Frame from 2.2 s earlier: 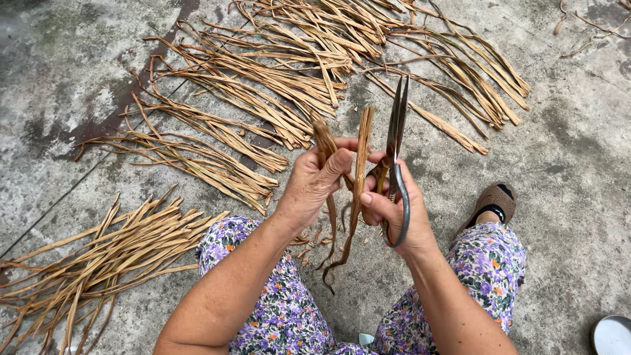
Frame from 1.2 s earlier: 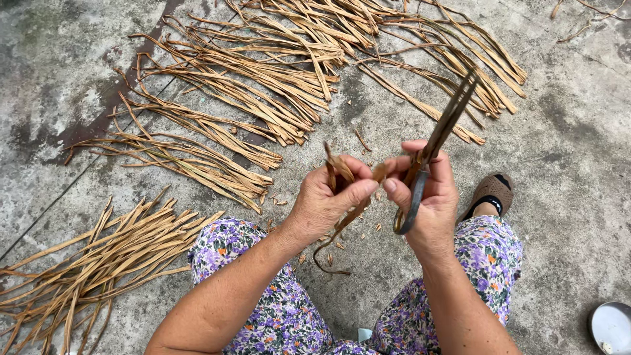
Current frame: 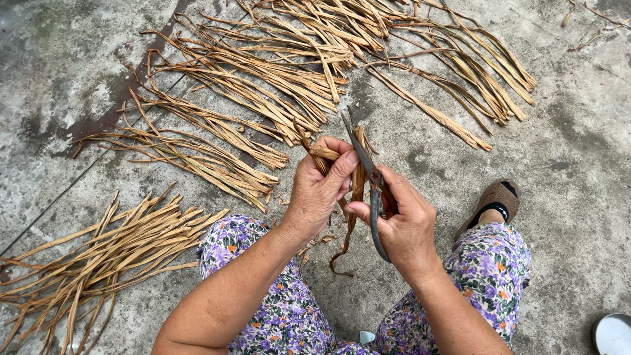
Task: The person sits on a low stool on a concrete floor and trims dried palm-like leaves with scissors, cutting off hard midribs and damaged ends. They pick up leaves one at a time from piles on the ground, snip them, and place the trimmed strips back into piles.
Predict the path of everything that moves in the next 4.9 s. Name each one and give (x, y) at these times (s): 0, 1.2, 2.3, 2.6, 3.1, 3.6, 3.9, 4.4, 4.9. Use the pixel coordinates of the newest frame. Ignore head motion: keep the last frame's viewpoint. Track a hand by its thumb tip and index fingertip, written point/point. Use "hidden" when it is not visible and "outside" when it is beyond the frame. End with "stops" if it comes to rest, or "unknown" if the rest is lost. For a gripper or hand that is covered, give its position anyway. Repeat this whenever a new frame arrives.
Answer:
large metal scissors: (376, 182) (406, 178) (377, 188) (378, 192) (370, 178) (424, 163) (373, 200) (322, 223) (300, 263)
small bunch of dried leaf strips: (343, 177) (351, 182) (315, 176) (318, 174) (336, 165) (400, 165) (359, 172) (295, 159) (270, 156)
left hand: (352, 156)/(352, 159) (362, 162)/(366, 170) (336, 163)/(327, 123) (336, 164)/(329, 157) (343, 148)/(353, 145) (344, 159)/(354, 191) (349, 153)/(367, 164) (274, 87)/(293, 90) (232, 69)/(247, 71)
right hand: (346, 210)/(376, 167) (378, 185)/(396, 157) (363, 219)/(382, 184) (367, 221)/(381, 191) (341, 201)/(358, 163) (390, 165)/(403, 151) (347, 201)/(361, 181) (313, 247)/(313, 222) (325, 282)/(309, 262)

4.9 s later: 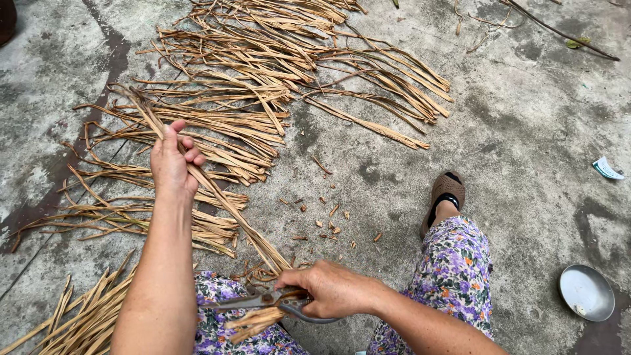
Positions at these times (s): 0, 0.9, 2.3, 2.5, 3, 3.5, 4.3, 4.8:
large metal scissors: (271, 299) (353, 190) (362, 186) (366, 184) (340, 204) (359, 186) (352, 186) (310, 210)
small bunch of dried leaf strips: (219, 200) (257, 174) (267, 181) (255, 175) (261, 176) (264, 176) (277, 183) (272, 168)
left hand: (166, 126)/(182, 125) (265, 161)/(293, 172) (288, 178)/(298, 185) (279, 170)/(286, 170) (284, 171)/(291, 178) (283, 172)/(295, 174) (290, 182)/(293, 184) (290, 176)/(298, 181)
right hand: (300, 312)/(281, 295) (336, 219)/(340, 180) (348, 213)/(349, 189) (351, 214)/(354, 186) (329, 234)/(331, 207) (341, 217)/(345, 185) (337, 211)/(340, 192) (285, 243)/(295, 208)

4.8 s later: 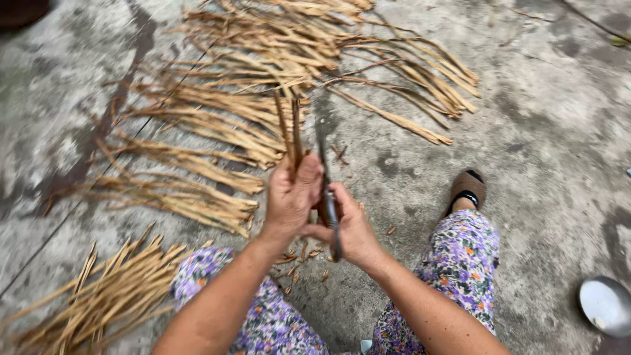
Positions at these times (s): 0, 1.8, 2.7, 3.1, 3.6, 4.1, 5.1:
large metal scissors: (328, 197) (488, 176) (474, 147) (450, 139) (458, 145) (479, 151) (447, 151)
large bundle of dried leaves: (173, 197) (173, 197) (174, 194) (192, 183) (243, 182) (312, 214) (320, 219)
left hand: (312, 161)/(319, 168) (168, 251)/(163, 251) (224, 221)/(227, 205) (236, 178)/(236, 169) (281, 165)/(280, 158) (332, 187)/(322, 183) (376, 208)/(381, 196)
right hand: (301, 227)/(314, 194) (493, 153)/(480, 152) (464, 161)/(461, 155) (439, 157)/(436, 146) (439, 159)/(436, 143) (458, 165)/(454, 149) (404, 176)/(421, 143)

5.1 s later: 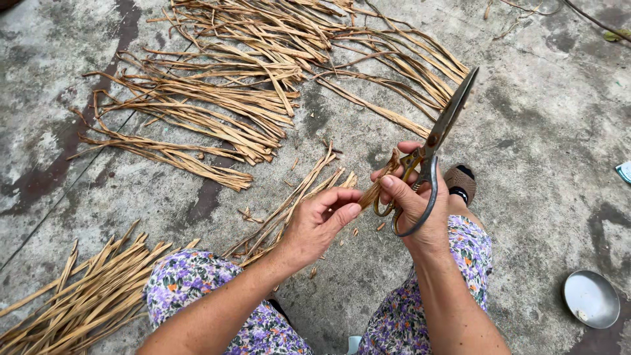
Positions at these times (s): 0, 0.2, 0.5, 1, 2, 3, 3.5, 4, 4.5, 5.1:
large metal scissors: (427, 155) (404, 161) (388, 195) (391, 198) (434, 175) (427, 168) (400, 168) (409, 168) (383, 181) (399, 183)
handful of broad dried leaves: (367, 197) (361, 187) (321, 165) (323, 175) hidden (309, 126) (350, 206) (352, 197) (340, 195) (292, 155)
left hand: (356, 211)/(362, 199) (350, 198)/(356, 192) (317, 170)/(322, 166) (323, 181)/(327, 170) (298, 175)/(300, 175) (322, 123)/(323, 130) (354, 223)/(359, 224) (352, 214)/(352, 212) (340, 197)/(352, 186) (300, 161)/(306, 154)
right hand: (384, 180)/(402, 146) (374, 188)/(385, 154) (370, 223)/(372, 181) (375, 223)/(376, 197) (417, 194)/(414, 178) (404, 182)/(406, 165) (368, 185)/(379, 163) (370, 187)/(385, 164) (349, 193)/(363, 170) (375, 202)/(384, 167)

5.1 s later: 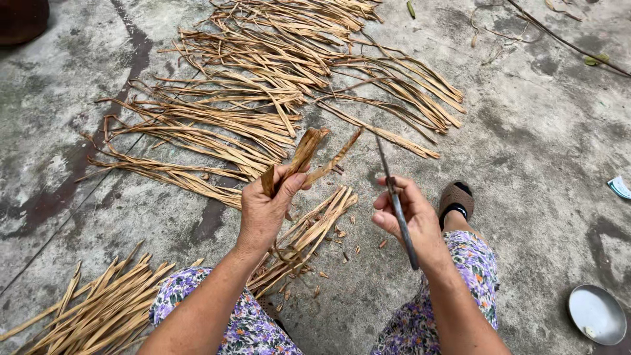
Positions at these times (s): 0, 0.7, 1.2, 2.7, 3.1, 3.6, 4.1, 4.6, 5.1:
large metal scissors: (394, 197) (395, 205) (377, 208) (367, 196) (430, 182) (447, 181) (442, 187) (430, 177) (428, 186)
handful of broad dried leaves: (293, 173) (297, 179) (297, 186) (330, 221) (228, 160) (293, 195) (291, 229) (316, 156) (342, 223)
left hand: (301, 178)/(306, 171) (308, 185)/(310, 172) (311, 193)/(313, 181) (344, 230)/(351, 215) (241, 155)/(233, 153) (309, 192)/(307, 195) (322, 212)/(321, 206) (331, 149)/(330, 152) (359, 230)/(360, 222)
right hand: (373, 216)/(380, 183) (375, 226)/(378, 199) (361, 237)/(366, 200) (344, 217)/(351, 187) (404, 190)/(410, 173) (426, 196)/(424, 179) (422, 202)/(421, 187) (405, 189)/(410, 169) (385, 211)/(402, 178)

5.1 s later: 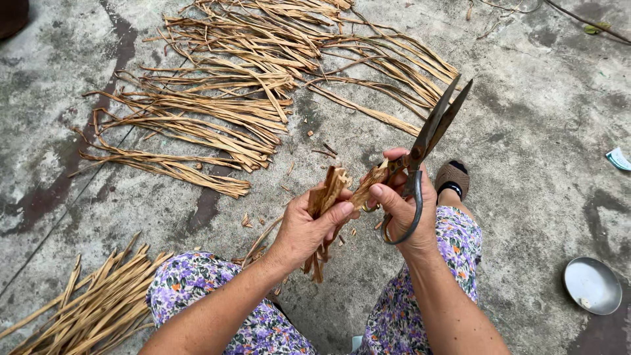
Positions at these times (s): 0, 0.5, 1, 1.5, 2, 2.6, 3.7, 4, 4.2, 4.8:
large metal scissors: (415, 161) (412, 162) (387, 175) (341, 184) (340, 183) (344, 182) (346, 190) (346, 191) (357, 182) (361, 184)
handful of broad dried leaves: (330, 202) (328, 206) (318, 197) (301, 188) (299, 189) (305, 186) (302, 188) (301, 189) (301, 188) (297, 184)
left hand: (347, 208)/(349, 201) (343, 201)/(350, 192) (333, 188)/(338, 180) (314, 173)/(319, 163) (313, 170)/(314, 156) (324, 176)/(325, 166) (317, 177)/(320, 170) (317, 178)/(318, 173) (316, 177)/(319, 169) (310, 175)/(319, 169)
right hand: (372, 188)/(389, 154) (370, 193)/(383, 154) (351, 190)/(369, 156) (313, 216)/(342, 171) (313, 214)/(342, 169) (322, 207)/(339, 173) (327, 223)/(344, 178) (327, 220)/(341, 179) (336, 211)/(343, 178) (345, 214)/(348, 180)

